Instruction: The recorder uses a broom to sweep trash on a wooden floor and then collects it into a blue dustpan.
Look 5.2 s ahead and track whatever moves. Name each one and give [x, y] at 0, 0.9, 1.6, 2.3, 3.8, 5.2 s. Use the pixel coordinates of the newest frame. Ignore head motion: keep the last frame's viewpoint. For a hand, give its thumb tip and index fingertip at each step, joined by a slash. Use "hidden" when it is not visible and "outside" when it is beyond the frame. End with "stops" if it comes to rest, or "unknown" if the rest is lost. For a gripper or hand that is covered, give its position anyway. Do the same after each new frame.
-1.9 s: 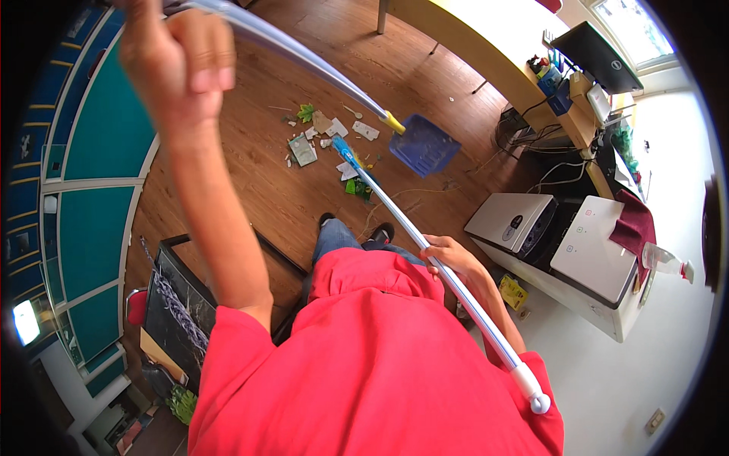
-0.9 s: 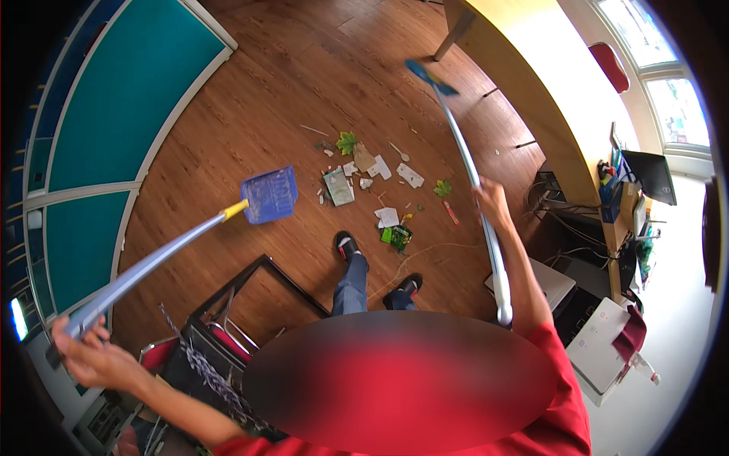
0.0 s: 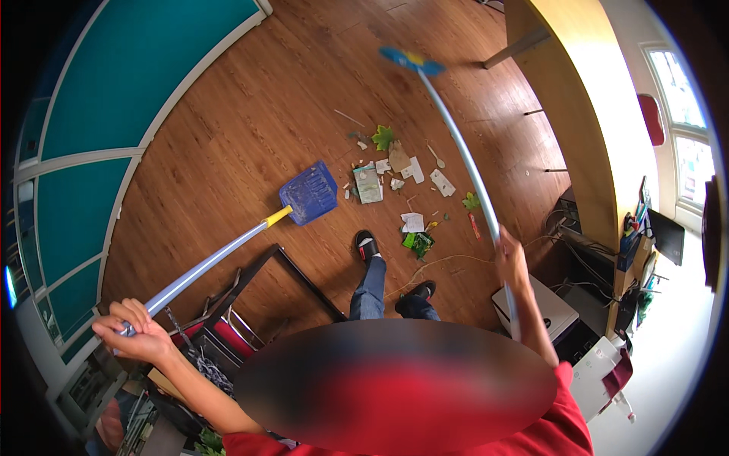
blue broom with long pale handle: [469, 162] [431, 149] [438, 224] [432, 246] [398, 325] [355, 355]
blue long-handled dustpan: [278, 215] [249, 236] [227, 299] [223, 330] [261, 386] [235, 398]
large green leaf: [383, 138] [383, 138] [372, 167] [333, 280] [278, 347] hidden
brown cardboard scrap: [398, 156] [398, 156] [398, 156] [398, 156] hidden [305, 218]
pale green printed packet: [368, 184] [368, 184] [368, 184] [368, 192] [340, 219] [308, 241]
left hand: [92, 325]/[117, 326] [99, 307]/[121, 324] [121, 371]/[141, 384] [130, 403]/[150, 416] [192, 377]/[215, 390] [165, 368]/[191, 373]
right hand: [498, 237]/[494, 226] [481, 223]/[477, 204] [513, 299]/[512, 278] [511, 309]/[508, 288] [444, 370]/[444, 346] [394, 392]/[401, 389]

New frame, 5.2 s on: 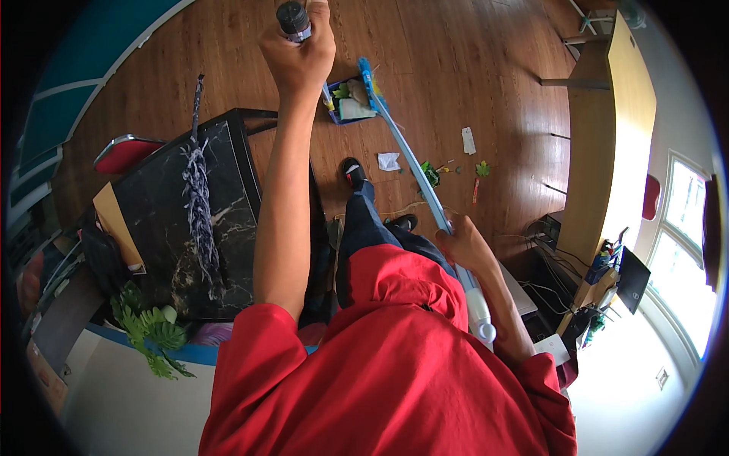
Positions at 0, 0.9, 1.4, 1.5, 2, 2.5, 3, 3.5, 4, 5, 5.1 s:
blue broom with long pale handle: [419, 177] [499, 68] outside outside outside [475, 49] [541, 58] [541, 113] [544, 105] [534, 140] [523, 117]
blue long-handled dustpan: [329, 104] [330, 35] outside outside [632, 42] [613, 37] [625, 51] [620, 61] [629, 73] [615, 69] [615, 70]
brown cardboard scrap: [358, 92] [356, 40] hidden hidden [634, 26] [571, 50] [579, 62] [566, 68] [577, 78] stops
pale green printed packet: [354, 109] [358, 70] outside outside hidden [600, 31] [593, 50] [570, 57] [582, 69] stops
left hand: outside/[314, 37] [210, 40]/[222, 70] [466, 28]/[537, 83] [631, 85]/[630, 110] [695, 145]/[685, 121] unknown
right hand: [444, 234]/[448, 235] [575, 140]/[563, 121] outside outside outside [464, 12]/[456, 17] [526, 15]/[518, 23] [522, 89]/[523, 100] [524, 64]/[529, 84] [520, 112]/[516, 124] [510, 87]/[506, 102]

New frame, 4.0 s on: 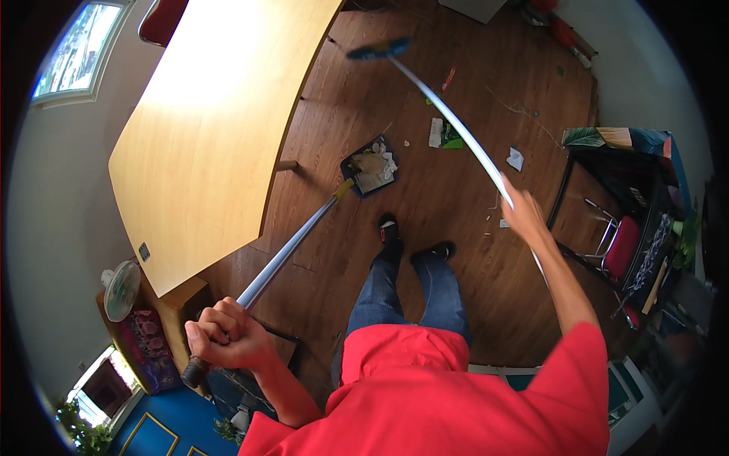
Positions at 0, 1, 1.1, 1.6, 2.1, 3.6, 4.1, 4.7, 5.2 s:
blue broom with long pale handle: [469, 139] [467, 99] [468, 128] [496, 180] [497, 232] [515, 237] [474, 197] [489, 256] [457, 230]
blue long-handled dustpan: [343, 189] [364, 191] [366, 189] [371, 195] [381, 202] [396, 221] [375, 228] [391, 272] [385, 321]
brown cardboard scrap: [369, 163] [390, 168] [390, 168] [397, 174] [410, 181] [423, 201] [400, 209] [419, 256] [411, 304]
pale green printed packet: [371, 180] [390, 184] [390, 184] [398, 191] [408, 198] [424, 220] [402, 227] [421, 270] [413, 316]
left hand: [186, 327]/[219, 342] [215, 285]/[242, 307] [217, 280]/[244, 303] [216, 248]/[235, 277] [221, 234]/[236, 266] [238, 212]/[247, 247] [244, 206]/[254, 242] [245, 249]/[256, 281] [222, 358]/[243, 373]
right hand: [505, 199]/[502, 173] [484, 139]/[485, 126] [482, 169]/[484, 153] [501, 234]/[508, 215] [500, 289]/[508, 270] [501, 271]/[504, 264] [481, 242]/[487, 222] [501, 306]/[506, 284] [478, 273]/[477, 254]

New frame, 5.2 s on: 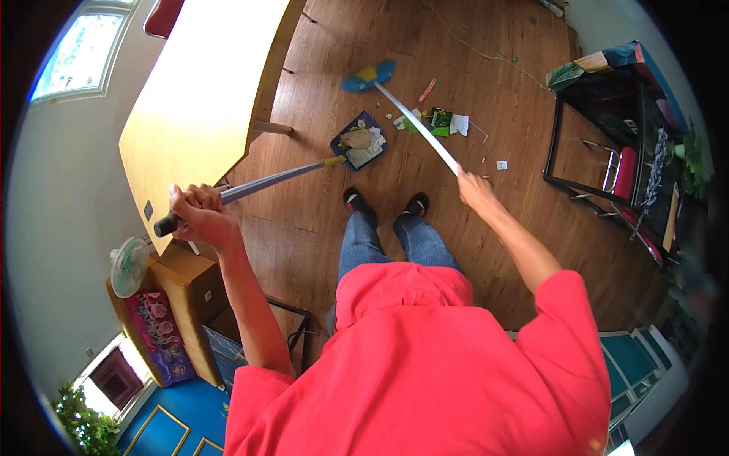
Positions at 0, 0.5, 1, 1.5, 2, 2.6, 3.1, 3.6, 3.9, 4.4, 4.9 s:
blue broom with long pale handle: [431, 138] [465, 139] [404, 175] [344, 193] [371, 168] [355, 132] [437, 164] [436, 132] [380, 178] [418, 227] [470, 213]
blue long-handled dustpan: [334, 161] [255, 159] [223, 158] [233, 152] [223, 159] [228, 189] [255, 198] [236, 184] [220, 186] [236, 178] [273, 171]
green snack wrapper: [440, 122] [440, 122] [424, 123] hidden hidden hidden hidden hidden hidden hidden hidden
crumpled white paper: [459, 124] [459, 124] [444, 127] hidden hidden hidden hidden hidden hidden hidden hidden
brown cardboard scrap: [357, 139] [268, 139] [233, 144] [232, 148] [231, 153] [238, 173] [264, 180] [245, 169] [227, 174] [246, 165] [286, 158]
pale green printed packet: [362, 155] [274, 152] [235, 155] [239, 155] [235, 162] [244, 182] [273, 188] [250, 178] [232, 182] [250, 175] [290, 168]
small white paper square: [501, 165] [501, 165] [501, 165] [501, 165] [501, 165] [501, 165] [501, 165] [501, 165] [501, 165] [501, 165] [486, 163]
left hand: [174, 183]/[191, 211] [164, 177]/[179, 198] [179, 130]/[197, 148] [213, 92]/[222, 118] [196, 102]/[210, 123] [149, 219]/[166, 243] [177, 239]/[195, 259] [183, 194]/[198, 212] [185, 171]/[201, 192] [181, 158]/[197, 181] [185, 154]/[193, 181]
right hand: [462, 180]/[457, 161] [489, 215]/[497, 198] [394, 205]/[400, 206] [353, 251]/[366, 234] [384, 234]/[400, 205] [396, 159]/[393, 145] [495, 224]/[492, 201] [442, 168]/[449, 167] [397, 234]/[407, 212] [422, 316]/[442, 289] [461, 234]/[463, 237]

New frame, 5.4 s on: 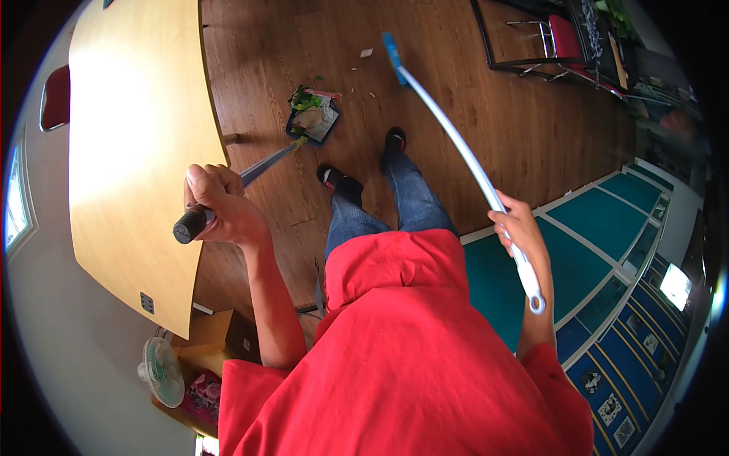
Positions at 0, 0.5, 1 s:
blue broom with long pale handle: [462, 147] [448, 156] [457, 151]
blue long-handled dustpan: [300, 142] [291, 149] [282, 154]
brown cardboard scrap: [309, 117] [299, 124] [289, 129]
pale green printed packet: [320, 129] [311, 135] [301, 140]
right hand: [495, 213]/[492, 188] [449, 183]/[453, 186] [491, 202]/[483, 186]

